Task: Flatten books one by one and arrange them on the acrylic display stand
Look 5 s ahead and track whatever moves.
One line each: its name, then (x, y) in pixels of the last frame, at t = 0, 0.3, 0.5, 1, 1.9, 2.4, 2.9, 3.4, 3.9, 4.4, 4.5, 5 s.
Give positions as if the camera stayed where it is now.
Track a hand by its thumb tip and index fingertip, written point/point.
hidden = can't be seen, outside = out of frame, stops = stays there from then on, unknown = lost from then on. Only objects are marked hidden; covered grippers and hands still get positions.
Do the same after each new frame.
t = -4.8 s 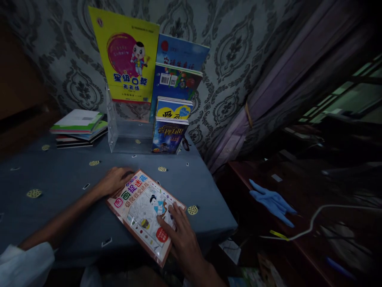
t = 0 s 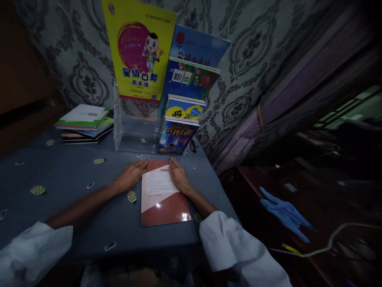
left hand: (146, 170)/(148, 162) (147, 166)/(149, 159) (146, 166)/(149, 159) (144, 171)/(147, 164) (131, 213)/(147, 201) (140, 223)/(152, 210) (171, 176)/(176, 172) (174, 167)/(177, 163) (174, 167)/(178, 163) (178, 183)/(182, 178) (179, 192)/(184, 187) (178, 219)/(191, 219)
right hand: (167, 167)/(165, 160) (166, 163)/(164, 156) (167, 163)/(165, 156) (167, 163)/(165, 157) (167, 163)/(165, 156) (171, 164)/(165, 157) (176, 165)/(171, 158) (177, 181)/(171, 171) (180, 213)/(177, 197) (183, 216)/(179, 202) (183, 216)/(182, 199) (183, 218)/(184, 198)

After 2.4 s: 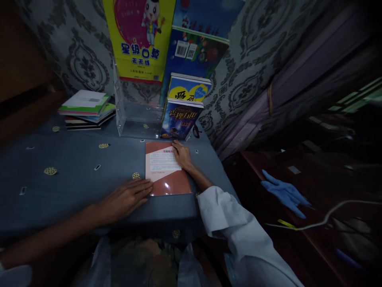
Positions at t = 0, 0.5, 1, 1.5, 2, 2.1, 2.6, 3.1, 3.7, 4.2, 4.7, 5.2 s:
left hand: (146, 199)/(156, 188) (174, 159)/(179, 156) (177, 152)/(181, 148) (177, 151)/(181, 148) (181, 166)/(185, 162) (182, 174)/(187, 169) (181, 196)/(193, 196) (177, 198)/(189, 198) (178, 182)/(190, 183) (179, 182)/(188, 184) (162, 187)/(171, 184) (146, 209)/(155, 183)
right hand: (174, 148)/(169, 142) (179, 150)/(174, 143) (180, 164)/(175, 155) (183, 192)/(181, 178) (185, 195)/(182, 182) (186, 195)/(185, 180) (186, 196)/(187, 179) (187, 199)/(183, 182) (167, 209)/(174, 190) (141, 213)/(140, 193) (148, 208)/(141, 198) (151, 206)/(142, 194)

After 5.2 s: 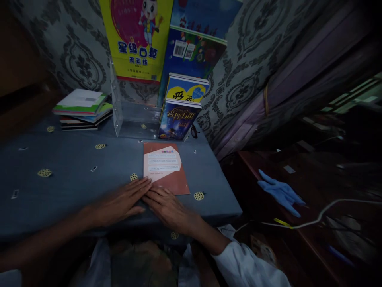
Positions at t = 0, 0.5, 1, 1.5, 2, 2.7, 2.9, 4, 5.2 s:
left hand: (143, 210)/(152, 184) (148, 175)/(152, 158) (153, 157)/(152, 146) (152, 156)/(151, 146) (147, 153)/(151, 146) (148, 153)/(151, 146) (148, 153)/(151, 145) (153, 151)/(155, 146) (170, 151)/(176, 147)
right hand: (149, 208)/(139, 196) (149, 209)/(139, 197) (148, 209)/(140, 197) (147, 188)/(140, 180) (150, 168)/(143, 160) (158, 152)/(160, 144) (163, 151)/(165, 143) (167, 150)/(169, 143) (179, 155)/(174, 144)

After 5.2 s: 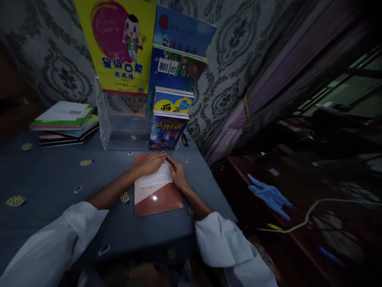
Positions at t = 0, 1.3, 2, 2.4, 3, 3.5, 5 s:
left hand: (161, 162)/(167, 157) (162, 168)/(173, 167) (171, 209)/(184, 204) (169, 210)/(185, 209) (161, 193)/(171, 190) (143, 165)/(145, 158) (138, 220)/(143, 200)
right hand: (170, 166)/(165, 155) (168, 212)/(171, 186) (169, 210)/(175, 184) (169, 211)/(172, 186) stops

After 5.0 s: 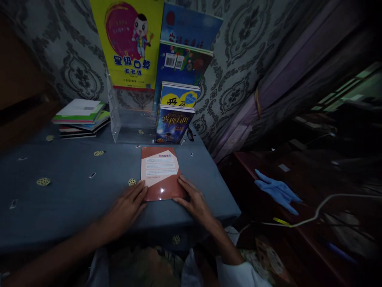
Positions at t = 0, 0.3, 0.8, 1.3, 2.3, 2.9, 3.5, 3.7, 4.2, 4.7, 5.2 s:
red-bordered glossy picture book: (161, 172) (161, 172) (161, 172) (161, 172) (157, 173) (148, 174) (134, 162) (133, 160) (137, 170) (142, 173) (143, 174)
left hand: (145, 203)/(149, 187) (145, 203)/(149, 189) (143, 201)/(150, 190) (143, 200)/(149, 188) (140, 189)/(144, 186) (147, 201)/(140, 178) (119, 178)/(127, 173) (104, 177)/(115, 171) (115, 183)/(121, 186) (119, 175)/(121, 167) (126, 162)/(127, 152)
right hand: (174, 198)/(176, 178) (172, 197)/(172, 178) (146, 170)/(143, 158) (162, 157)/(166, 149) (170, 191)/(169, 180) (165, 192)/(162, 181) (139, 180)/(143, 165) (137, 173)/(139, 164) (146, 168)/(145, 164) (156, 170)/(156, 160) (154, 172)/(153, 163)

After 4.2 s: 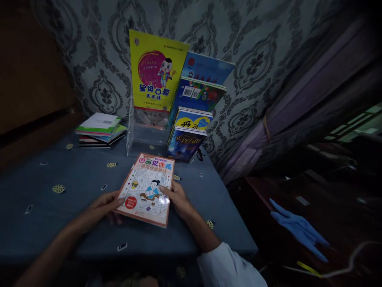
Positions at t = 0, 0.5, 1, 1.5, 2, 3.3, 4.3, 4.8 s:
left hand: (128, 199)/(130, 202) (130, 190)/(131, 181) (137, 177)/(138, 166) (150, 175)/(150, 166) (165, 174)/(167, 166) stops
right hand: (159, 186)/(157, 181) (165, 188)/(165, 178) (163, 190)/(162, 180) stops

